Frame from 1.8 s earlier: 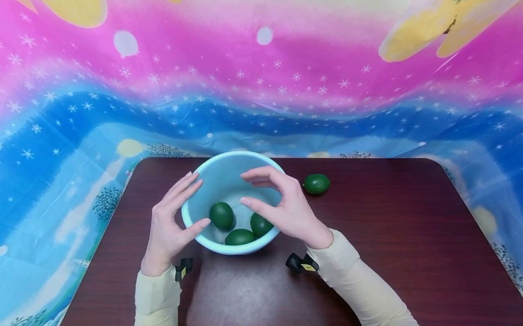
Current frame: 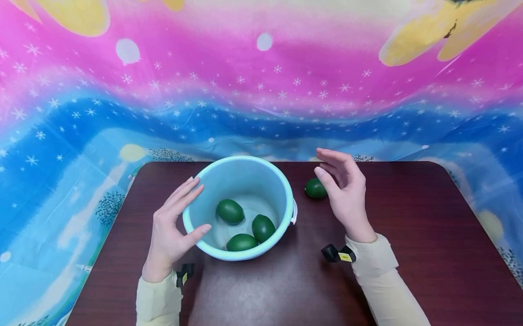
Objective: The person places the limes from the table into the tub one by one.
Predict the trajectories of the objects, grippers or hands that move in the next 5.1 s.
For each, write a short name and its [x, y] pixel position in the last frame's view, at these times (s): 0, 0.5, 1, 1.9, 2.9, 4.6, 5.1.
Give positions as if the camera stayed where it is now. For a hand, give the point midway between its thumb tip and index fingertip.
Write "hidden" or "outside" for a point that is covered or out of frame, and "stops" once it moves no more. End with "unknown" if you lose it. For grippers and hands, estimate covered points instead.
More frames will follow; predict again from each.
right hand: [324, 162] [333, 159] [337, 160] [341, 160] [338, 165] [319, 185] [319, 186]

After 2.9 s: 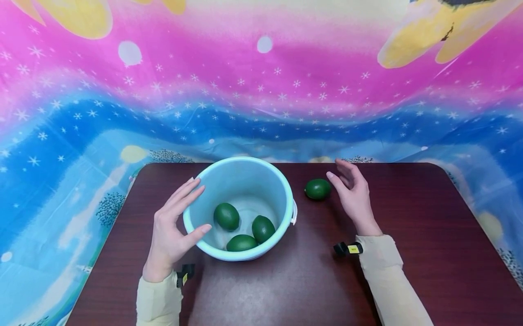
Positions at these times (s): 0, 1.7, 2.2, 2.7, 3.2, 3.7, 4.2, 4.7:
right hand: [338, 166] [319, 186] [319, 187] [320, 188] [321, 186] [321, 184] [321, 182] [320, 180]

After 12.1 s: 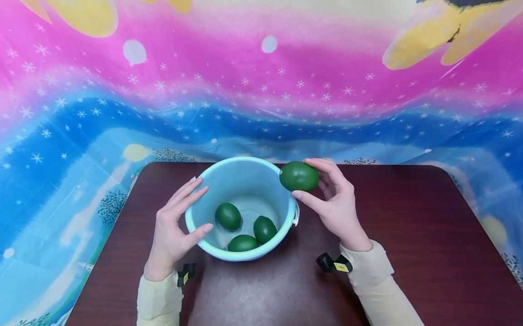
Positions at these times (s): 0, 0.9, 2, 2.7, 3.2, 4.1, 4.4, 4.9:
green lime: [299, 177] [290, 181] [271, 188] [268, 189] [255, 201] stops
right hand: [304, 178] [295, 183] [275, 190] [271, 191] [271, 189] [273, 189] [277, 188] [286, 183]

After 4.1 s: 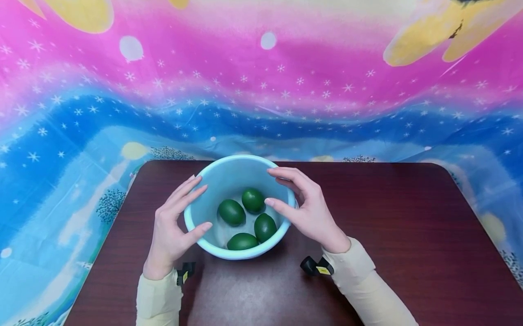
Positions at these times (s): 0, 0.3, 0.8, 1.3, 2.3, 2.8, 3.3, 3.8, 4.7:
left hand: [210, 205] [210, 205] [210, 205] [210, 205] [203, 198] [194, 190] [203, 184] [226, 171] [282, 184]
right hand: [272, 188] [276, 186] [286, 182] [290, 181] [311, 173] [329, 173] [344, 167] [356, 159] [378, 150]

